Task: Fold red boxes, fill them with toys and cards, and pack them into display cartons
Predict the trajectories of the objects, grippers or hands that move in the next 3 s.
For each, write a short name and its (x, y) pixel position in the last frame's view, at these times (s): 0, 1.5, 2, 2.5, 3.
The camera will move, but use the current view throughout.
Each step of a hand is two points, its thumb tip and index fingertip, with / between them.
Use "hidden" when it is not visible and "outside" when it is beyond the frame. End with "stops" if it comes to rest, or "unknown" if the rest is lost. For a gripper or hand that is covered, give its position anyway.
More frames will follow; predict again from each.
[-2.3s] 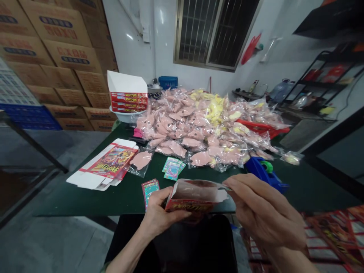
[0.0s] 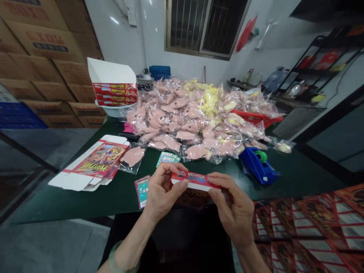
red toy box: (193, 190) (187, 182) (186, 181) (188, 182) (190, 186)
left hand: (184, 182)/(177, 175) (185, 184)/(180, 179) (185, 183)/(178, 178) (185, 182)/(181, 180) (187, 187)/(183, 181)
right hand: (212, 190)/(210, 183) (274, 160)/(275, 163) (278, 164)/(276, 164) (265, 177)/(264, 182) (201, 187)/(224, 161)

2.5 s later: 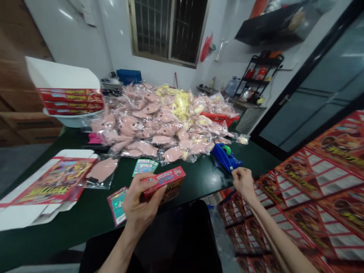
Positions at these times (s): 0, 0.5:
right hand: (230, 167)/(230, 171) (175, 186)/(194, 159)

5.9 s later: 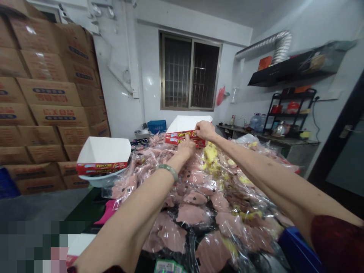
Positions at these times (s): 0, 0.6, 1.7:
red and white display carton: (189, 127) (198, 121) (189, 131)
nested red and white display cartons: (185, 141) (192, 139) (187, 151)
left hand: (196, 151)/(193, 145) (192, 148)/(189, 142) (186, 159)/(184, 153)
right hand: (197, 132)/(195, 132) (200, 136)/(200, 136) (208, 120)/(210, 121)

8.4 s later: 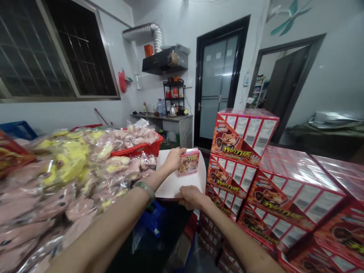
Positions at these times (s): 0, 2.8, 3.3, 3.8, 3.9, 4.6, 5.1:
red toy box: (188, 163) (136, 234) stops
red and white display carton: (181, 178) (142, 228) hidden hidden hidden (122, 260) (122, 260)
right hand: (180, 204)/(179, 200) (143, 191)/(143, 176) unknown

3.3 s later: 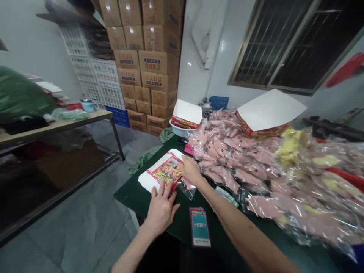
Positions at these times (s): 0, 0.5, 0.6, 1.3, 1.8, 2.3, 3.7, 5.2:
red toy box: (166, 171) (175, 170) (178, 181) (258, 214) (265, 223) (274, 235) (267, 241) (254, 223)
left hand: (177, 203)/(177, 193) (164, 190)/(155, 171) (171, 188)/(157, 166) (246, 213)/(242, 202) (250, 216)/(243, 201) (254, 212)/(254, 198) (255, 217)/(260, 220) (251, 220)/(234, 193)
right hand: (181, 165)/(181, 161) (176, 150)/(181, 153) (180, 160)/(186, 164) (285, 222)/(297, 218) (283, 220)/(298, 200) (290, 240)/(290, 225) (291, 243)/(278, 229) outside

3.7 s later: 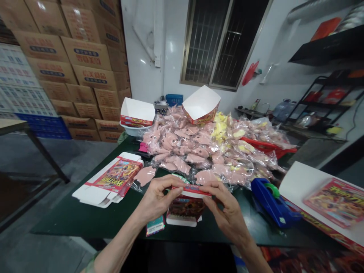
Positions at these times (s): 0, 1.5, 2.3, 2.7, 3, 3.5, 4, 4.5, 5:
red toy box: (186, 203) (187, 194) (185, 195) (187, 193) (189, 194) (189, 197) (190, 197) (192, 197) (186, 195)
left hand: (182, 189)/(186, 190) (187, 193)/(174, 176) (189, 192)/(173, 173) (192, 191)/(180, 181) (193, 192)/(180, 179) (187, 193)/(178, 181) (189, 198)/(180, 187) (188, 200)/(193, 187) (186, 185)/(187, 179)
right hand: (206, 197)/(198, 190) (294, 209)/(289, 209) (285, 198)/(284, 200) (294, 205)/(290, 204) (285, 210)/(284, 209) (252, 222)/(249, 222) (197, 194)/(212, 181) (195, 193)/(210, 183) (191, 204)/(209, 194)

